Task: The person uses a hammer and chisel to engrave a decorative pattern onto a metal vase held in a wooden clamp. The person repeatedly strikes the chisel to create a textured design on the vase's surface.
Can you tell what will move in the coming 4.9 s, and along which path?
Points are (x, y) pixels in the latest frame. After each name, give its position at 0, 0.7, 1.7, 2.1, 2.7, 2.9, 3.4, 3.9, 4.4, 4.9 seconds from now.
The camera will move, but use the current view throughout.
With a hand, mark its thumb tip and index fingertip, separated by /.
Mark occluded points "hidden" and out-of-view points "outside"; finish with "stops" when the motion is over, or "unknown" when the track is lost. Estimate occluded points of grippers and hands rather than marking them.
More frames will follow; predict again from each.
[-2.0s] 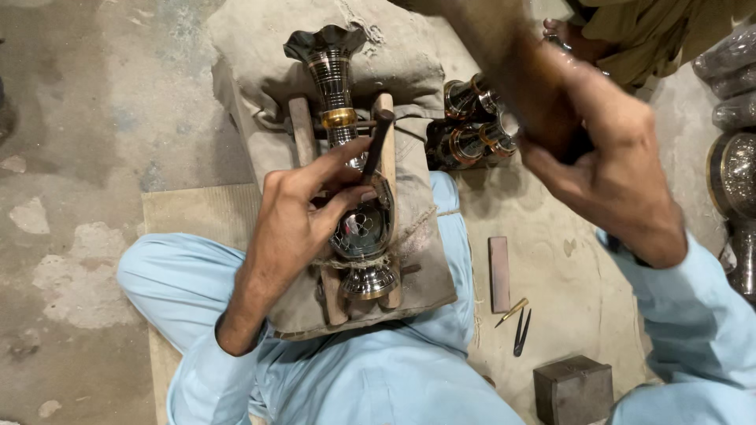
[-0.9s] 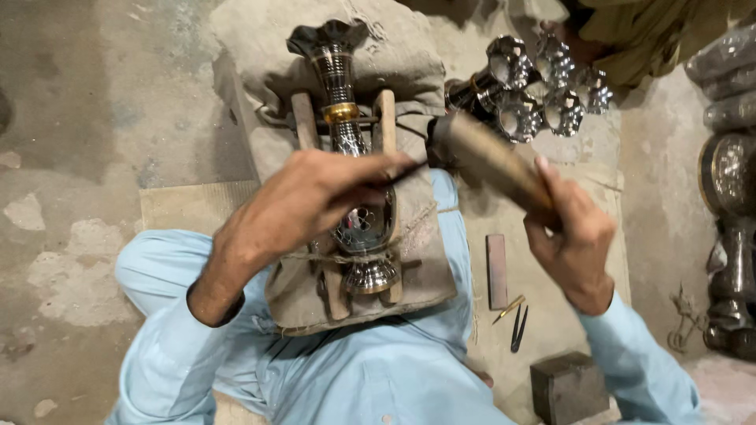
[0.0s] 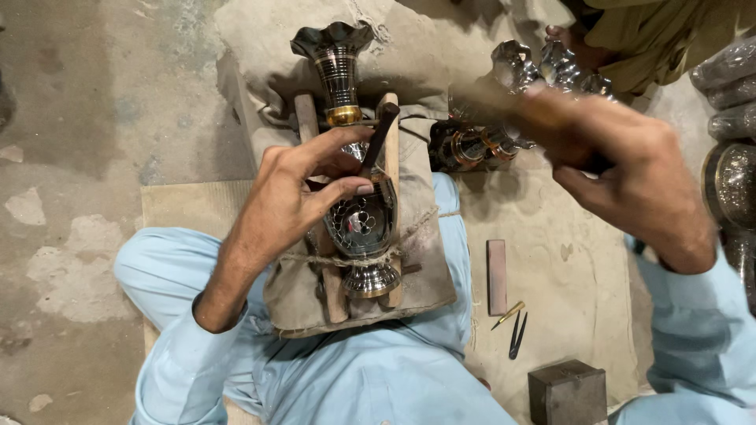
wooden mallet stick: (543, 118) (500, 50) (386, 59) (420, 101) (451, 141) (420, 170) (419, 179) (492, 181) (491, 124) (483, 152)
dark metal chisel: (377, 142) (354, 137) (295, 148) (321, 140) (274, 154) (293, 180) (273, 171) (360, 139) (378, 145) (406, 150)
left hand: (369, 187)/(369, 132) (357, 182)/(342, 129) (333, 175)/(288, 142) (341, 176)/(313, 131) (292, 187)/(279, 142) (303, 216)/(300, 169) (290, 206)/(275, 160) (364, 182)/(350, 126) (368, 183)/(373, 134) (381, 186)/(401, 139)
right hand: (548, 163)/(532, 99) (522, 109)/(488, 27) (437, 40)/(360, 9) unknown

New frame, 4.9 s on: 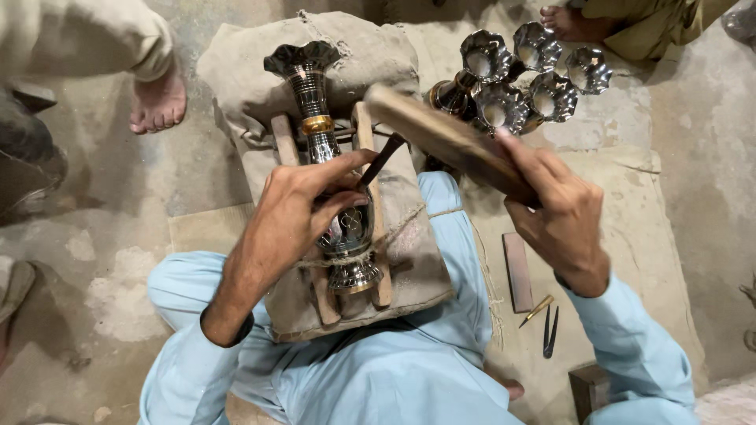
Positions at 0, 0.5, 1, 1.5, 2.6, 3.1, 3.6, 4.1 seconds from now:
wooden mallet stick: (467, 149) (494, 186) (449, 211) (521, 112) (471, 137) (472, 129) (454, 98) (420, 87)
dark metal chisel: (379, 161) (395, 191) (361, 146) (371, 152) (366, 156) (352, 154) (326, 160) (310, 168)
left hand: (362, 197)/(371, 151) (355, 212)/(394, 178) (355, 189)/(357, 133) (358, 194)/(368, 137) (352, 195)/(359, 143) (349, 192)/(346, 142) (337, 195)/(318, 149) (329, 195)/(304, 153)
right hand: (513, 197)/(505, 136) (499, 223)/(514, 187) (487, 242)/(471, 191) (526, 185)/(529, 122) (519, 181)/(499, 118) (525, 158)/(500, 105) (513, 113)/(462, 55) (503, 88)/(442, 38)

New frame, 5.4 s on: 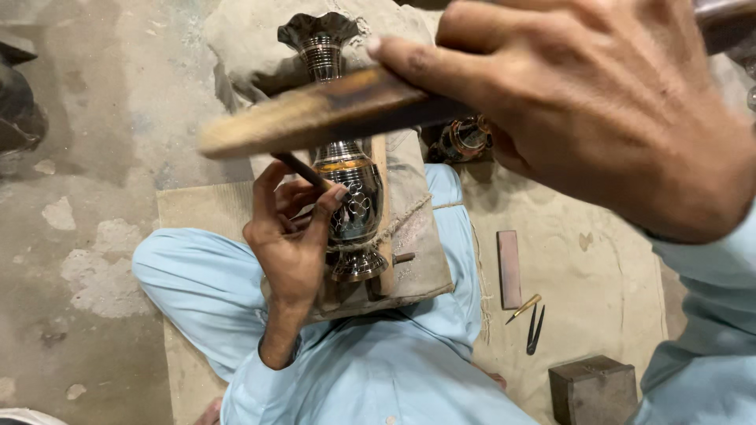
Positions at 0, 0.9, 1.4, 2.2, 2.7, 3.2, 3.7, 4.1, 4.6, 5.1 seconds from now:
wooden mallet stick: (396, 94) (506, 150) (491, 197) (539, 91) (472, 89) (465, 63) (382, 41) (335, 90) (320, 128) (300, 136)
dark metal chisel: (304, 171) (388, 164) (410, 190) (353, 146) (347, 146) (336, 144) (310, 149) (298, 167) (300, 195) (292, 189)
left hand: (335, 189)/(295, 156) (361, 194)/(383, 153) (354, 202)/(402, 180) (348, 180)/(346, 128) (348, 184)/(337, 131) (347, 183)/(327, 137) (337, 180)/(304, 142) (331, 185)/(294, 154) (329, 196)/(282, 182) (329, 197)/(286, 180)
right hand: (471, 98)/(399, 31) (529, 172)/(528, 128) (514, 216)/(516, 187) (552, 140)/(554, 75) (528, 106)/(501, 39) (523, 93)/(472, 28) (470, 62)/(420, 11) (405, 68)/(340, 33) (309, 155)/(282, 96) (335, 129)/(331, 98)

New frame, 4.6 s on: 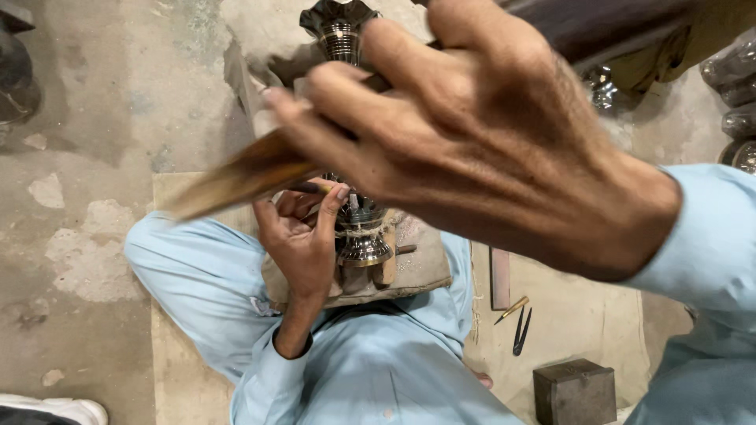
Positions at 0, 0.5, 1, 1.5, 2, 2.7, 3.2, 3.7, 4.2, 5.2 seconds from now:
wooden mallet stick: (354, 112) (332, 119) (383, 98) (455, 95) (480, 135) (504, 220) (479, 171) (473, 103) (422, 95) (503, 180)
dark metal chisel: (310, 187) (301, 180) (311, 166) (351, 154) (390, 163) (410, 208) (327, 140) (335, 160) (313, 163) (420, 191)
left hand: (338, 189)/(293, 172) (338, 190)/(297, 170) (342, 184)/(308, 156) (357, 184)/(344, 142) (371, 189)/(384, 148) (352, 207)/(408, 197) (346, 176)/(327, 131) (345, 181)/(329, 135) (337, 184)/(307, 153) (381, 202)/(423, 182)
right hand: (341, 137)/(320, 78) (367, 115)/(365, 85) (439, 86)/(406, 51) (522, 104)/(479, 61) (531, 153)/(521, 109) (517, 213)/(515, 196) (508, 189)/(498, 154) (529, 108)/(508, 51) (449, 88)/(414, 50) (466, 229)/(489, 215)

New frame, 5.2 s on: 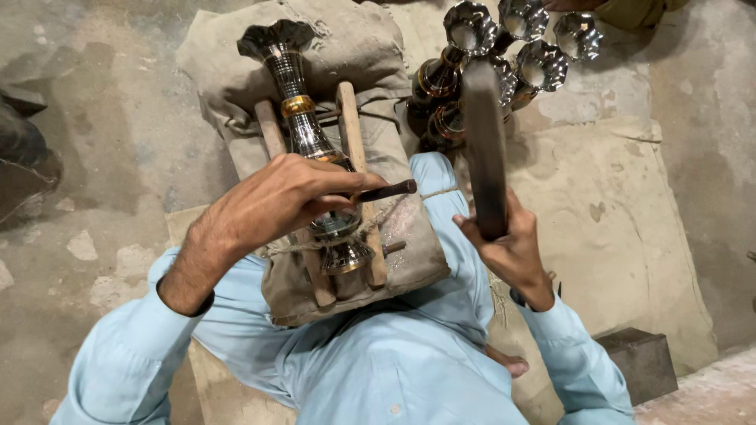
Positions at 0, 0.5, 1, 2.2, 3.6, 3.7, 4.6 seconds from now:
wooden mallet stick: (487, 159) (451, 203) (453, 169) (292, 83) (414, 135) (484, 97) (454, 157)
dark metal chisel: (385, 191) (390, 203) (378, 181) (284, 174) (345, 172) (354, 176) (270, 170)
left hand: (349, 209)/(385, 182) (342, 212)/(384, 190) (339, 202)/(372, 177) (315, 190)/(273, 165) (332, 200)/(335, 158) (335, 204)/(345, 161) (301, 198)/(265, 163)
right hand: (458, 217)/(479, 198) (458, 228)/(477, 214) (480, 216)/(493, 188) (392, 104)/(336, 39) (490, 156)/(467, 109) (492, 173)/(483, 121) (486, 190)/(472, 140)

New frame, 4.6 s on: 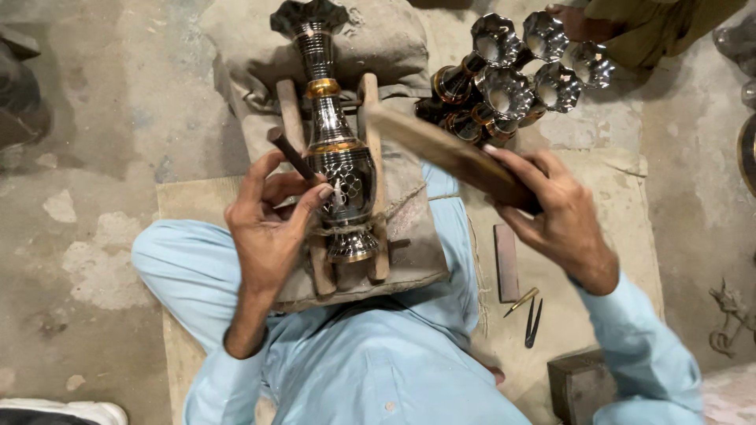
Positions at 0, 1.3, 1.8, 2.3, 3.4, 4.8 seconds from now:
wooden mallet stick: (472, 165) (293, 117) (290, 146) (423, 127) (473, 191) (419, 55)
dark metal chisel: (294, 157) (284, 186) (299, 193) (370, 161) (402, 185) (306, 161)
left hand: (322, 188)/(291, 149) (323, 195)/(281, 175) (321, 194)/(278, 181) (359, 186)/(371, 142) (354, 186)/(396, 169) (336, 179)/(297, 144)
right hand: (499, 201)/(494, 151) (342, 109)/(282, 68) (372, 121)/(317, 69) (486, 167)/(484, 119) (469, 212)/(480, 199) (464, 117)/(450, 65)

